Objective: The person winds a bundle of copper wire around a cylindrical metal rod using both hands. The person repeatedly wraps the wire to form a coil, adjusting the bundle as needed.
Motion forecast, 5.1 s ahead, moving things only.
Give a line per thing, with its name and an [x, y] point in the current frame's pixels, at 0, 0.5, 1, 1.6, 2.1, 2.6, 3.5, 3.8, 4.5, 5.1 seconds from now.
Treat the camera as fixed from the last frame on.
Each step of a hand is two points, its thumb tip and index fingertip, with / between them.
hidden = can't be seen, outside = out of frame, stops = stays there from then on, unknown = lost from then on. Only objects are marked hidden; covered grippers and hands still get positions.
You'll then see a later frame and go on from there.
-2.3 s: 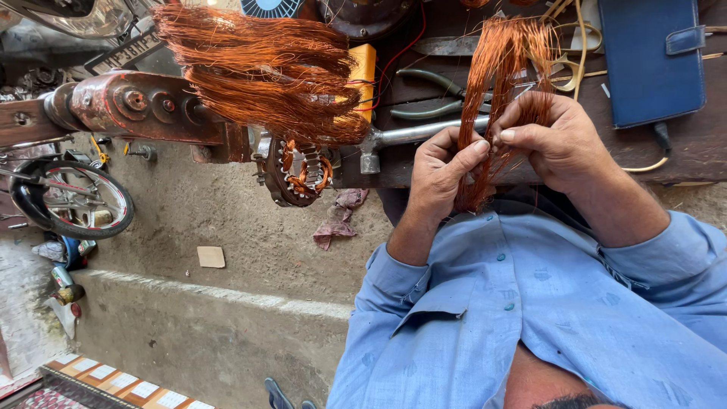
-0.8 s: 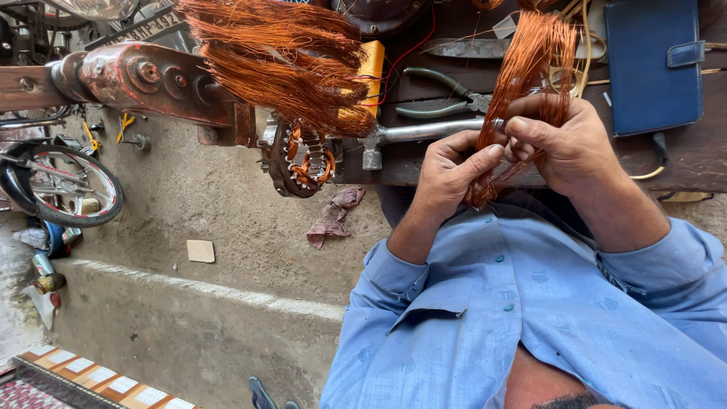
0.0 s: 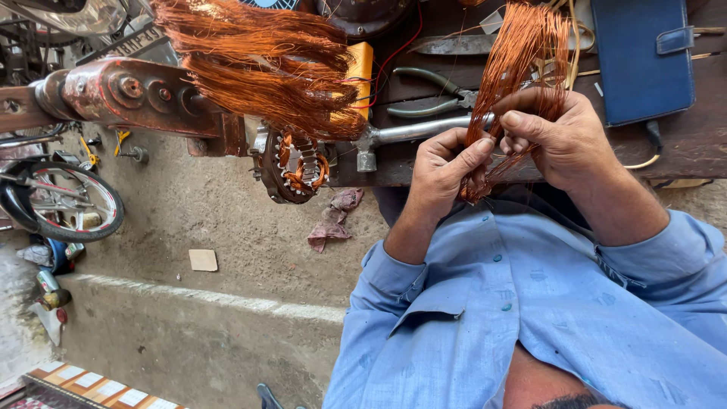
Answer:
small looped copper wire bundle: [513, 91] [520, 106] [521, 115] [515, 94] [516, 103] [511, 113] [490, 117] stops
left hand: [482, 143]/[489, 141] [476, 143]/[482, 146] [485, 154]/[490, 156] [476, 141]/[480, 143] [475, 150]/[481, 145] [476, 159]/[480, 160] [453, 152]/[459, 153] [455, 155]/[461, 155] stops
right hand: [513, 117]/[508, 113] [519, 134]/[515, 133] [510, 151]/[505, 146] [503, 142]/[499, 134] [506, 147]/[497, 133] [500, 155]/[494, 147] [501, 158]/[502, 150] [497, 149]/[488, 136] [492, 155]/[487, 144] [494, 158]/[491, 145]

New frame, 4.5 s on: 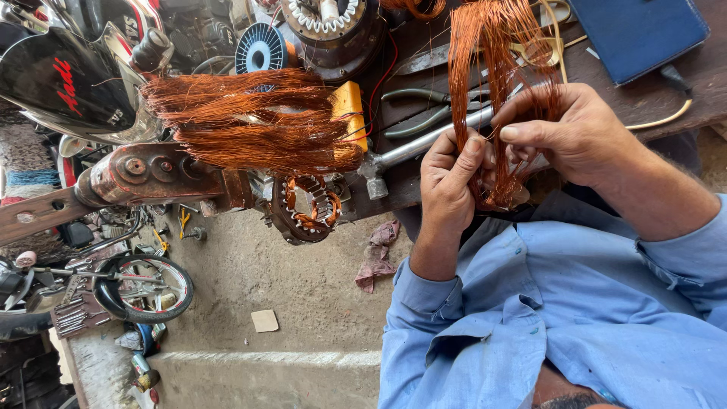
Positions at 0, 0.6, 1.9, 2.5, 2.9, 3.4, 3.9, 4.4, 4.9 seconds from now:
small looped copper wire bundle: [498, 93] [495, 94] [495, 102] [498, 103] [499, 106] [496, 109] [496, 109] [491, 111] [494, 105]
left hand: [472, 143]/[480, 142] [472, 141]/[478, 142] [475, 148]/[478, 146] [473, 148]/[474, 143] [491, 158]/[476, 141] stops
right hand: [513, 129]/[504, 120] [516, 131]/[508, 119] [512, 126]/[506, 122] [520, 119]/[516, 114] [517, 127]/[512, 120] [516, 142]/[512, 135] [518, 147]/[516, 140] [516, 145]/[509, 137] [530, 124]/[527, 119]

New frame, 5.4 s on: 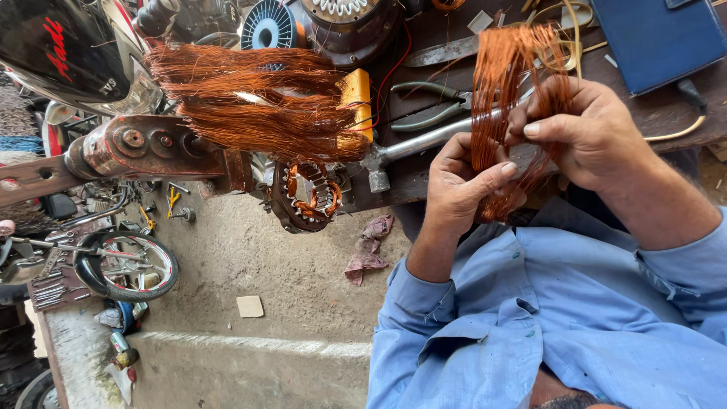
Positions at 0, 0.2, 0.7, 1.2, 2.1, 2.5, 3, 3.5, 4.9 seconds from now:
small looped copper wire bundle: [508, 114] [508, 116] [514, 101] [517, 98] [519, 99] [517, 103] [517, 104] [514, 103] [510, 97]
left hand: [508, 167]/[494, 149] [507, 170]/[494, 153] [485, 144]/[492, 132] [493, 140]/[497, 125] [489, 140]/[494, 132] [489, 141]/[496, 139] [487, 140]/[494, 138] [481, 136]/[485, 131] [483, 139]/[481, 126]
right hand: [532, 129]/[528, 108] [529, 117]/[518, 100] [551, 93]/[546, 88] [545, 106]/[543, 106] [534, 118]/[528, 111] [529, 126]/[527, 123] [528, 123]/[523, 118] [530, 122]/[527, 116] [529, 123]/[523, 122]

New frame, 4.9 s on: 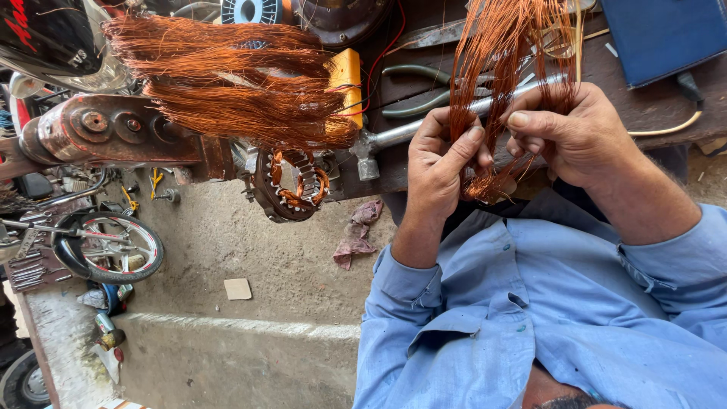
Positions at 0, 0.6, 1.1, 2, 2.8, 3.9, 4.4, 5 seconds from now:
small looped copper wire bundle: [502, 89] [501, 83] [504, 82] [498, 92] [504, 103] [501, 101] [501, 105] [497, 110]
left hand: [473, 131]/[472, 117] [470, 130]/[466, 116] [479, 128]/[473, 111] [469, 129]/[469, 114] [484, 141]/[489, 134] [476, 139]/[481, 134] [478, 141]/[481, 136] [486, 147]/[477, 136]
right hand: [520, 117]/[514, 115] [520, 126]/[518, 119] [513, 134]/[503, 121] [502, 125]/[498, 119] [519, 118]/[507, 109] [511, 115]/[509, 110] [510, 117]/[508, 114] [513, 125]/[514, 112]

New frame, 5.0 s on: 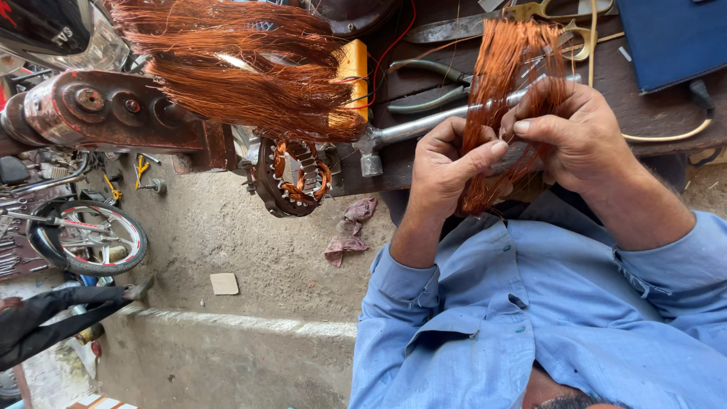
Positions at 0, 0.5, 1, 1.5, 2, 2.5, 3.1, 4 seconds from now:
left hand: [495, 147]/[486, 135] [497, 148]/[482, 139] [499, 146]/[485, 135] [495, 144]/[483, 131] [493, 142]/[486, 131] [477, 132]/[482, 127] [492, 138]/[485, 118] [493, 138]/[494, 123]
right hand: [524, 125]/[526, 112] [518, 128]/[513, 119] [517, 128]/[512, 120] [519, 128]/[512, 117] [528, 120]/[518, 102] [542, 102]/[534, 98] [521, 119]/[521, 119] [540, 102]/[530, 101]

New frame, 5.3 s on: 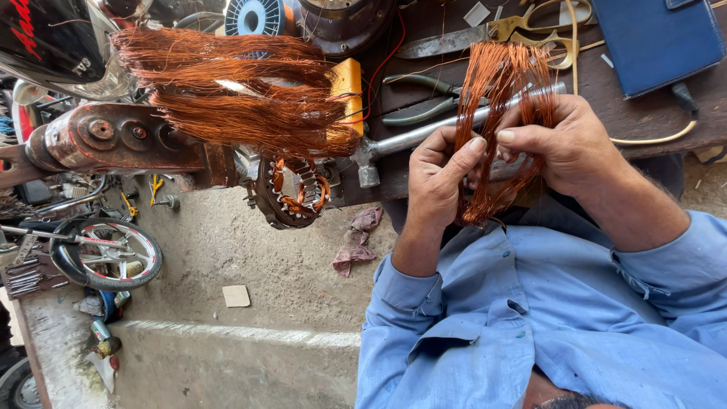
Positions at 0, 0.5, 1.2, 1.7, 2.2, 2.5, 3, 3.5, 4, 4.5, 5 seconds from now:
small looped copper wire bundle: [500, 125] [500, 129] [502, 130] [501, 131] [501, 131] [500, 133] [502, 134] [501, 135] [503, 98] [497, 118] [501, 113]
left hand: [474, 144]/[477, 139] [475, 150]/[479, 146] [478, 150]/[479, 147] [475, 151]/[478, 147] [478, 152]/[479, 149] [477, 152]/[479, 149] [481, 153]/[484, 150] [488, 155]/[489, 152] [462, 134]/[468, 119] [483, 148]/[484, 139] [462, 132]/[467, 124]
right hand: [508, 135]/[504, 129] [513, 120]/[507, 116] [513, 123]/[509, 119] [516, 121]/[514, 122] [510, 123]/[502, 117] [524, 123]/[524, 125] [508, 121]/[506, 122] [502, 134]/[498, 131] [547, 85]/[541, 91] [508, 94]/[506, 102] [531, 99]/[529, 101]

